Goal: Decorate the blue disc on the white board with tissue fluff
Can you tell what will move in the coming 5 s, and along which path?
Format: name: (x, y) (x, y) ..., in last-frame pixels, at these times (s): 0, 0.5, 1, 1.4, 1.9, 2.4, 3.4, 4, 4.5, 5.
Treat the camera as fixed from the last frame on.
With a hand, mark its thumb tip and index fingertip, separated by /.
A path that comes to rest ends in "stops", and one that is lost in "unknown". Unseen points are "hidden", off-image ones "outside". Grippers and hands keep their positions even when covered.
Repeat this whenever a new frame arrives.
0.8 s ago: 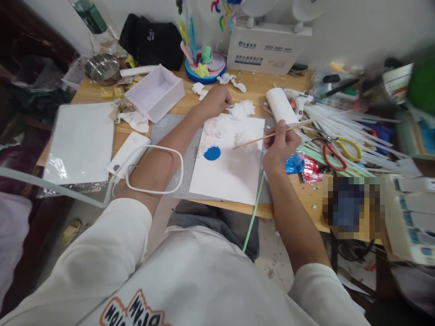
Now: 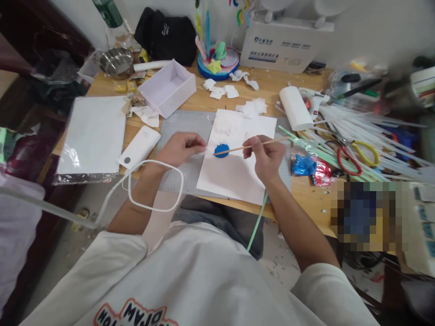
thin wooden stick: (250, 147) (242, 145) (252, 153) (242, 158) (240, 158) (206, 130) (277, 135) (280, 134) (271, 140) (266, 139)
small white tissue piece: hidden hidden hidden hidden hidden hidden hidden (242, 92) (226, 166) (218, 148)
left hand: (208, 149)/(205, 149) (208, 159)/(210, 161) (212, 150)/(213, 152) (211, 149)/(213, 151) (212, 149)/(213, 151) (209, 158)/(209, 153) (235, 110)/(241, 107) (237, 101)/(240, 94) (223, 166)/(226, 167) (215, 151)/(217, 151)
right hand: (255, 136)/(244, 147) (243, 137)/(237, 144) (251, 146)/(241, 154) (237, 154)/(232, 161) (234, 154)/(230, 160) (192, 134)/(212, 144) (306, 111)/(281, 134) (313, 112)/(283, 134) (292, 121)/(267, 144) (270, 126)/(253, 142)

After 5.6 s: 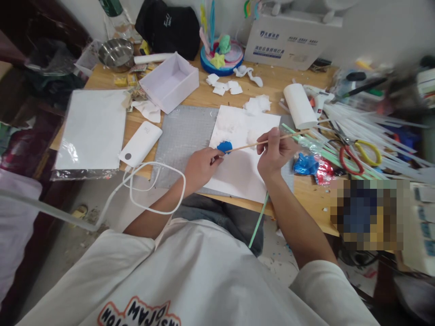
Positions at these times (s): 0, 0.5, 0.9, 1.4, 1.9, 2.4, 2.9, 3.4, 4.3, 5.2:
thin wooden stick: (266, 141) (256, 144) (257, 147) (249, 154) (245, 163) (242, 167) (215, 149) (206, 125) (283, 136) (285, 135)
small white tissue piece: (224, 155) (220, 145) (219, 153) (217, 152) (220, 152) (221, 153) (216, 152) (212, 151) hidden hidden
left hand: (221, 159)/(225, 158) (216, 148)/(218, 149) (216, 159)/(218, 160) (215, 150)/(215, 152) (216, 151)/(217, 151) (216, 150)/(217, 150) (205, 157)/(208, 152) (214, 155)/(213, 151) (250, 103)/(254, 103) (250, 116)/(251, 113)
right hand: (277, 125)/(257, 143) (263, 132)/(248, 146) (265, 135)/(249, 148) (249, 149)/(241, 157) (234, 158)/(231, 162) (229, 160)/(227, 163) (202, 147)/(212, 151) (191, 126)/(215, 136) (322, 119)/(286, 135) (316, 113)/(286, 134)

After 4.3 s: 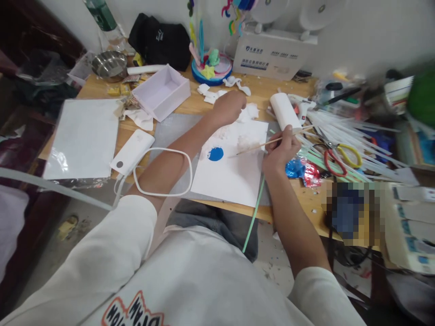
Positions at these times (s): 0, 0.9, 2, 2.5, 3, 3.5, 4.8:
thin wooden stick: (271, 142) (272, 141) (238, 169) (236, 173) (220, 166) (190, 131) (267, 171)
small white tissue piece: hidden (243, 113) (211, 159) (212, 158) (210, 156) (203, 156) hidden
left hand: (239, 111)/(243, 111) (239, 124)/(240, 121) (206, 156)/(209, 157) (206, 155)/(209, 157) (203, 156)/(208, 154) (206, 170)/(207, 165) (190, 180)/(188, 170)
right hand: (303, 126)/(274, 141) (297, 121)/(273, 140) (230, 165)/(225, 168) (223, 168)/(220, 171) (208, 162)/(211, 167) (175, 136)/(201, 142) (264, 182)/(256, 174)

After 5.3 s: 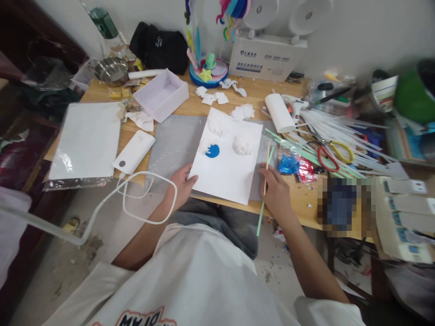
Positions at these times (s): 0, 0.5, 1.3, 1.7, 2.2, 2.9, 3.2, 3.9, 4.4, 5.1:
thin wooden stick: (266, 167) (272, 140) (280, 141) (273, 118) (276, 120) (287, 121) (283, 119) (281, 120) (264, 137) (252, 138)
white board with blue disc: (226, 156) (218, 161) (219, 168) (220, 169) (220, 169) (224, 159) stops
small white tissue piece: hidden hidden hidden hidden hidden hidden hidden (237, 112) (217, 132) (219, 134)
left hand: (204, 176)/(201, 166) (184, 157)/(188, 151) (196, 140)/(200, 133) (230, 112)/(233, 115) (202, 139)/(204, 140) (212, 127)/(213, 132) (232, 113)/(233, 113) (232, 113)/(238, 115) (215, 130)/(215, 129) (213, 141)/(219, 137)
right hand: (264, 178)/(256, 171) (271, 152)/(263, 148) (275, 153)/(267, 146) (265, 126)/(261, 122) (270, 132)/(263, 127) (282, 127)/(275, 121) (278, 128)/(271, 122) (276, 128)/(269, 123) (281, 129)/(261, 135) (251, 131)/(243, 136)

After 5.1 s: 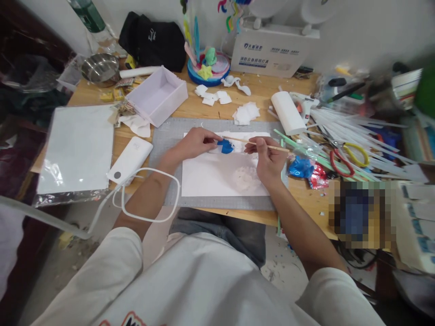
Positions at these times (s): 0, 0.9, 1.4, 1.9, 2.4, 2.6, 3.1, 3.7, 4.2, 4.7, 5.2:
thin wooden stick: (262, 145) (261, 144) (258, 152) (255, 151) (246, 134) (233, 120) (302, 114) (286, 135) (282, 135) (265, 138) (262, 138)
small white tissue piece: hidden hidden hidden hidden hidden hidden hidden hidden (237, 97) (218, 144) (219, 144)
left hand: (216, 146)/(223, 141) (223, 140)/(224, 140) (223, 138)/(223, 138) (223, 138)/(224, 138) (221, 132)/(224, 135) (216, 135)/(224, 133) (217, 135)/(224, 134) (237, 115)/(242, 114) (233, 100)/(234, 100) (216, 146)/(217, 146) (217, 144)/(217, 144)
right hand: (261, 138)/(250, 142) (267, 138)/(254, 142) (261, 147)/(248, 151) (255, 146)/(245, 150) (240, 127)/(239, 141) (222, 111)/(233, 129) (322, 95)/(291, 118) (318, 118)/(286, 135) (307, 119)/(278, 135) (271, 127)/(257, 139) (266, 127)/(253, 138)

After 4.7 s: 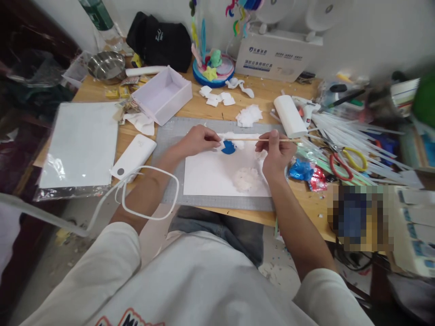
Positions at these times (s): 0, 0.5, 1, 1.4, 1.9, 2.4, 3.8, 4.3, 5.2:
thin wooden stick: (268, 139) (264, 139) (264, 142) (258, 148) (249, 133) (255, 101) (285, 137) stops
left hand: (219, 145)/(220, 145) (220, 144)/(219, 144) (224, 140)/(224, 139) (224, 139)/(224, 139) (220, 134)/(224, 135) (218, 136)/(223, 136) (247, 127)/(243, 125) (242, 119)/(243, 123) (242, 125)/(243, 123)
right hand: (274, 128)/(259, 140) (269, 128)/(256, 139) (277, 134)/(260, 141) (259, 140)/(248, 147) (243, 125)/(244, 141) (252, 83)/(252, 107) (314, 122)/(282, 137) stops

